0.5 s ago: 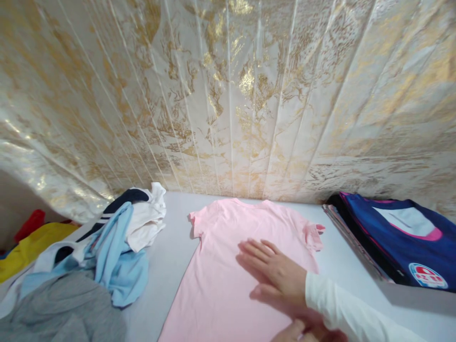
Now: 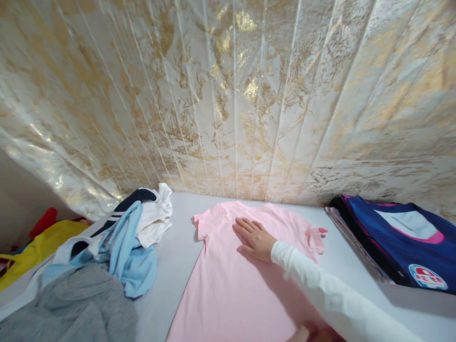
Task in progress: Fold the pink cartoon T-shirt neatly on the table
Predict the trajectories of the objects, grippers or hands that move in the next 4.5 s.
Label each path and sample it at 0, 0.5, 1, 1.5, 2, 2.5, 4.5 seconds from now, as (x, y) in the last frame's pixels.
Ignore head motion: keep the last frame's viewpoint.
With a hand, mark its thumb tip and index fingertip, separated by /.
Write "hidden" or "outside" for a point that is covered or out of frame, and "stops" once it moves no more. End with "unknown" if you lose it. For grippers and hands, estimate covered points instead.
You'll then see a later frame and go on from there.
right hand: (236, 251)/(230, 227) (224, 231)/(217, 226) (219, 235)/(213, 230) (214, 235)/(213, 233) (215, 231)/(216, 233) (209, 246)/(205, 233) (197, 251)/(210, 223)

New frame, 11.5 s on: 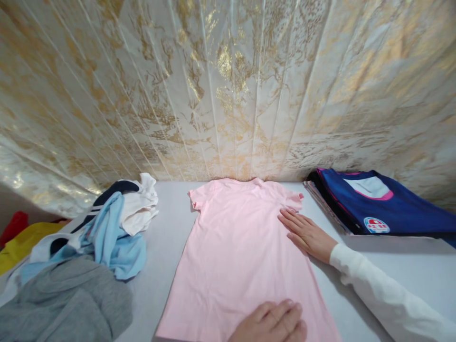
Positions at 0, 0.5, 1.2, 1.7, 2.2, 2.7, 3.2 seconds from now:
left hand: (298, 334)/(297, 321) (307, 327)/(294, 329) (305, 321)/(299, 332) (306, 331)/(297, 334) (306, 324)/(303, 330) (309, 331)/(303, 329) (310, 340)/(304, 327)
right hand: (288, 233)/(278, 217) (278, 242)/(268, 231) (282, 220)/(278, 218) (274, 205)/(272, 201) (273, 197)/(271, 198) (271, 195)/(270, 197) (272, 193)/(271, 195)

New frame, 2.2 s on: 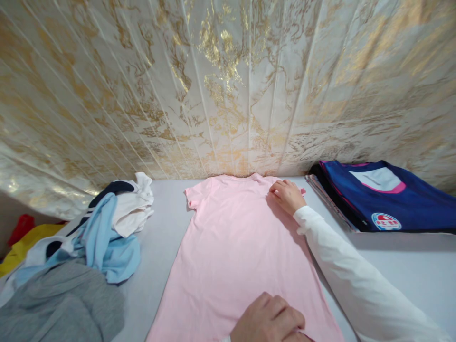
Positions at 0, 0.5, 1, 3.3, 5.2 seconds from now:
left hand: (306, 333)/(303, 338) (309, 340)/(304, 337) outside/(304, 334) (200, 314)/(210, 298) unknown
right hand: (272, 194)/(270, 195) (270, 192)/(269, 194) (271, 190)/(270, 191) (228, 258)/(217, 231) (270, 188)/(269, 186)

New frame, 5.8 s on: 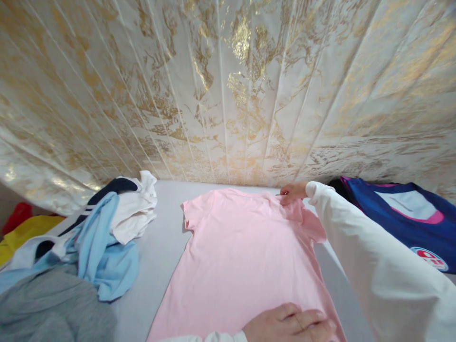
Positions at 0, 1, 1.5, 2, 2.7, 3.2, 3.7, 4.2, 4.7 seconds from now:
pink T-shirt: (247, 251) (246, 249) (246, 249) (243, 252) (245, 250) (238, 251) (237, 245) (235, 245) (241, 252)
left hand: outside (323, 312)/(325, 288) (328, 318)/(327, 296) (327, 328)/(325, 313) (333, 330)/(330, 315) (232, 197)/(230, 192) (228, 186)/(225, 184) (223, 188)/(222, 183) (223, 259)/(218, 230)
right hand: (280, 202)/(281, 200) (301, 199)/(299, 201) (281, 190)/(280, 187) (270, 185)/(271, 182) (273, 189)/(272, 189) (268, 203)/(267, 196) (265, 206)/(265, 196) (259, 212)/(263, 197) (258, 209)/(264, 196)

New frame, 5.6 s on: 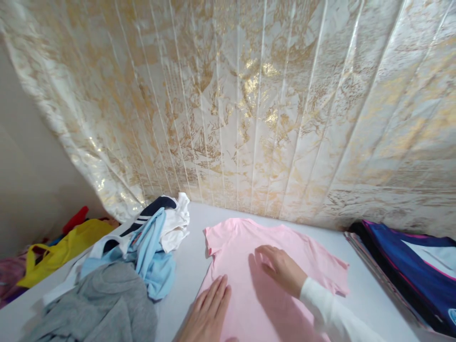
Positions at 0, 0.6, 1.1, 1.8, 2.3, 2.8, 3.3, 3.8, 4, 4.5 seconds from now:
pink T-shirt: (262, 285) (265, 275) (262, 272) (255, 263) (255, 263) (254, 265) (253, 267) (256, 271) stops
left hand: (231, 332)/(234, 293) (224, 310)/(227, 286) (215, 309)/(225, 286) (240, 243)/(234, 228) (243, 233)/(243, 222) (243, 221)/(242, 218) (233, 211)/(231, 208) unknown
right hand: (261, 266)/(251, 254) (227, 219)/(223, 219) (225, 225)/(220, 222) (248, 237)/(244, 225) (258, 245)/(255, 228) (267, 252)/(264, 236) (266, 252)/(267, 233) (309, 230)/(305, 228) (301, 228)/(299, 230) (294, 223)/(295, 225)

